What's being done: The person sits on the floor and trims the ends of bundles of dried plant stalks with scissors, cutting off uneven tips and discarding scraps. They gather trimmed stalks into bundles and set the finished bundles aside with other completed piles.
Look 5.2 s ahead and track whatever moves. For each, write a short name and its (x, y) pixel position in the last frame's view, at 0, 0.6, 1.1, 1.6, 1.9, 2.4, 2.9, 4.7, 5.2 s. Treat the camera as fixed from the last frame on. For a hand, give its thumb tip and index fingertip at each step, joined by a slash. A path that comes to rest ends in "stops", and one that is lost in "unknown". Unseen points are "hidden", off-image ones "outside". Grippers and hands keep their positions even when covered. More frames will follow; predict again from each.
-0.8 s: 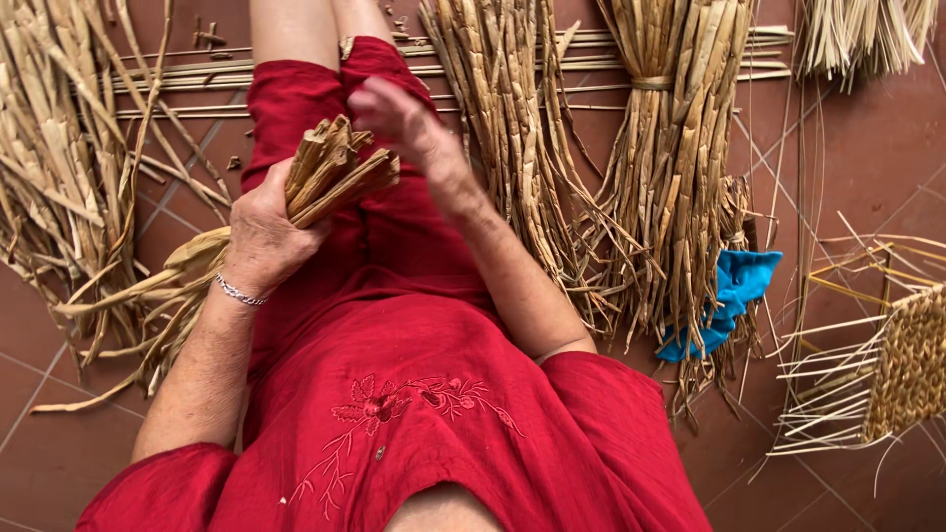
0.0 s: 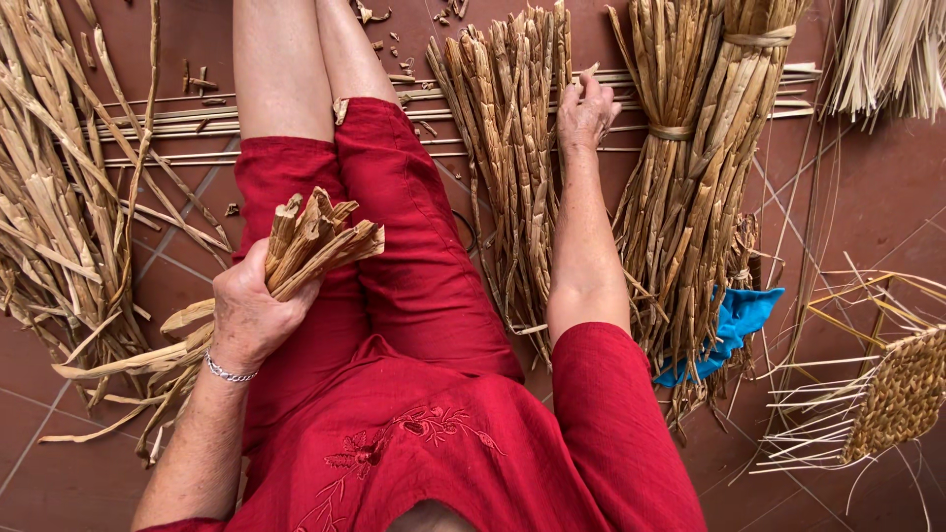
small bundle of dried stalks: (259, 303) (259, 300) (252, 299) (250, 291) (254, 282) (181, 231) outside (64, 277) (249, 238)
thick bundle of dried stalks: (514, 155) (514, 155) (530, 159) (534, 162) (541, 168) (657, 141) outside hidden hidden
left hand: (322, 269)/(298, 241) (327, 269)/(297, 238) (322, 269)/(293, 238) (317, 273)/(291, 235) (316, 262)/(293, 214) (254, 202)/(217, 113) unknown
right hand: (568, 68)/(578, 60) (474, 91)/(576, 34) (454, 105)/(554, 42) (511, 86)/(562, 48) (521, 65)/(547, 33) (676, 101)/outside unknown

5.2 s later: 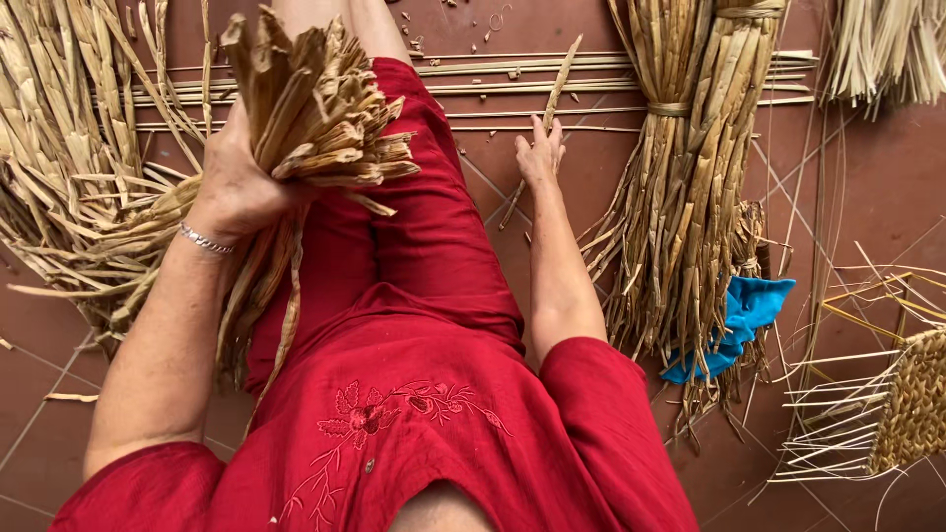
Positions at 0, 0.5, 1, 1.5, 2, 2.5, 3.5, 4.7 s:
small bundle of dried stalks: (259, 185) (248, 182) (263, 186) (258, 193) (278, 199) (251, 200) (235, 212) (251, 165)
single dried stalk: (547, 126) (511, 88) (486, 128) (458, 173) (426, 225) (387, 129) hidden hidden
left hand: (333, 173)/(283, 86) (325, 175)/(290, 97) (370, 186)/(335, 73) (371, 165)/(337, 67) (401, 155)/(359, 62) (416, 166)/(391, 86) (421, 111)/(416, 107) (448, 61)/(447, 54)
right hand: (512, 129)/(532, 98) (510, 81)/(524, 60) (362, 85)/(343, 50) (455, 145)/(443, 117) (458, 218)/(447, 203) (425, 189)/(411, 185) (435, 131)/(426, 128) (435, 78)/(436, 70)

